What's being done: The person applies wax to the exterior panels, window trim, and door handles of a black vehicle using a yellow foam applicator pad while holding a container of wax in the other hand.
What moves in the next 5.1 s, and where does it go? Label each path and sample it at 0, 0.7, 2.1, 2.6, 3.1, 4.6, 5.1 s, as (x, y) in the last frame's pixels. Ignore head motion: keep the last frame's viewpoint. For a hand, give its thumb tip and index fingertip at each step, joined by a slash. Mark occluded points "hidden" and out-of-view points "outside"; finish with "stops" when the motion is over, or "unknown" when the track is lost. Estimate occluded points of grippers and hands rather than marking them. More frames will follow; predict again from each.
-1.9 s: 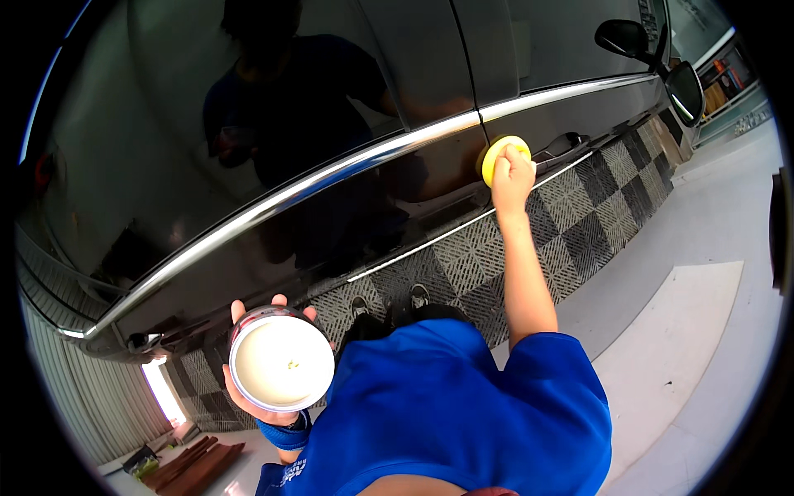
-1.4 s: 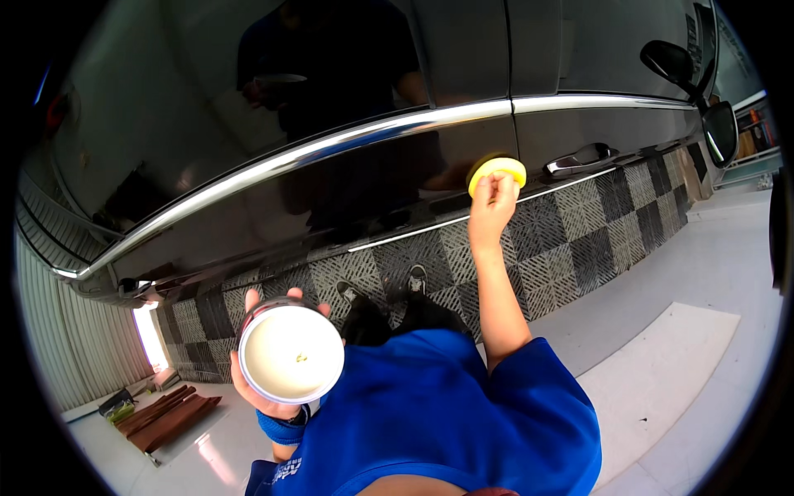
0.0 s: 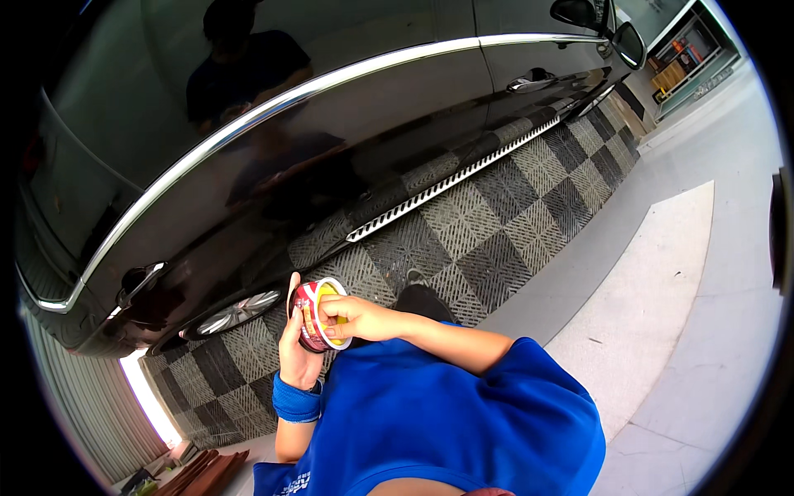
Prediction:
yellow foam applicator pad: (329, 310) (482, 108) (443, 105) (386, 130) (378, 153) (299, 182) (245, 195)
round red tub of white wax: (318, 315) (340, 288) (336, 303) (329, 316) (313, 333) (250, 370) (240, 383)
left hand: (292, 302)/(297, 271) (299, 284)/(323, 260) (296, 314)/(313, 285) (289, 331)/(300, 300) (276, 349)/(283, 319) (220, 381)/(225, 355) (216, 393)/(219, 369)
right hand: (322, 332)/(327, 324) (479, 107)/(482, 110) (437, 106)/(438, 103) (378, 146)/(378, 138) (374, 161)/(369, 153) (295, 188)/(288, 177) (238, 208)/(236, 192)

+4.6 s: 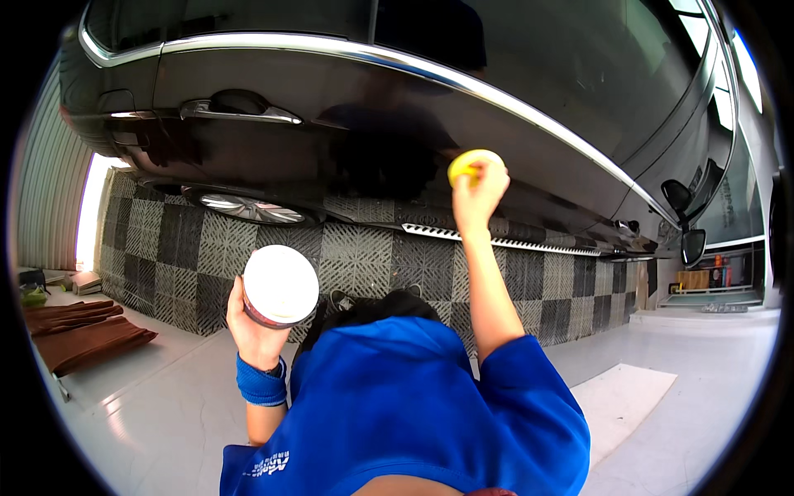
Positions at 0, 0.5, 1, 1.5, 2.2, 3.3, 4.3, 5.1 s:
yellow foam applicator pad: (475, 169) (426, 136) (360, 126) (303, 86) (373, 124) (292, 115) (245, 141) (203, 98)
round red tub of white wax: (280, 286) (257, 292) (230, 281) (193, 239) hidden (161, 212) (146, 213) (133, 221)
left hand: (234, 276)/(260, 253) (218, 284)/(240, 261) (189, 277)/(208, 251) (161, 226)/(182, 204) unknown
right hand: (465, 169)/(472, 158) (405, 138)/(421, 126) (351, 137)/(350, 118) (297, 95)/(285, 86) (370, 122)/(378, 113) (270, 138)/(280, 110) (241, 154)/(238, 151) (188, 114)/(189, 111)

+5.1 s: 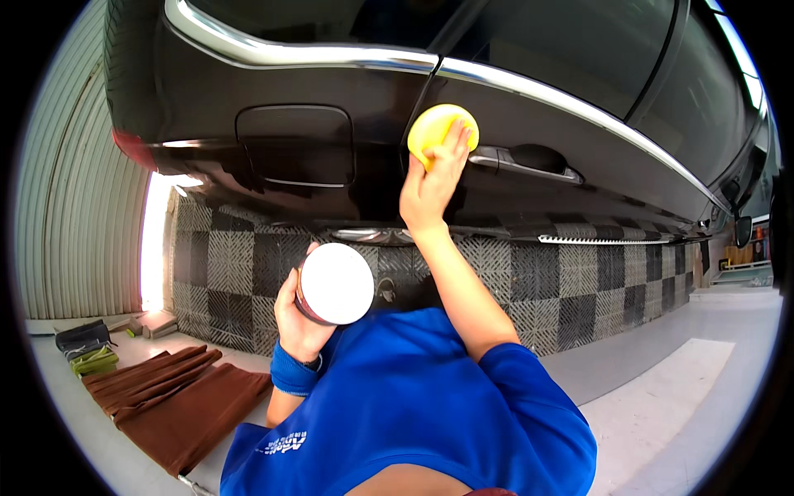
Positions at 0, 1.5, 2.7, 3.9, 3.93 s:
yellow foam applicator pad: (443, 135) (529, 188) (602, 195) (602, 215) (612, 217)
round red tub of white wax: (334, 285) (369, 270) (464, 278) (522, 280) (522, 280)
left hand: (294, 266)/(320, 241) (338, 240)/(371, 226) (436, 251)/(461, 236) (513, 248)/(523, 235) (513, 249)/(523, 237)
right hand: (412, 150)/(425, 149) (510, 195)/(524, 184) (593, 193)/(599, 193) (608, 211)/(610, 212) (609, 208)/(611, 210)

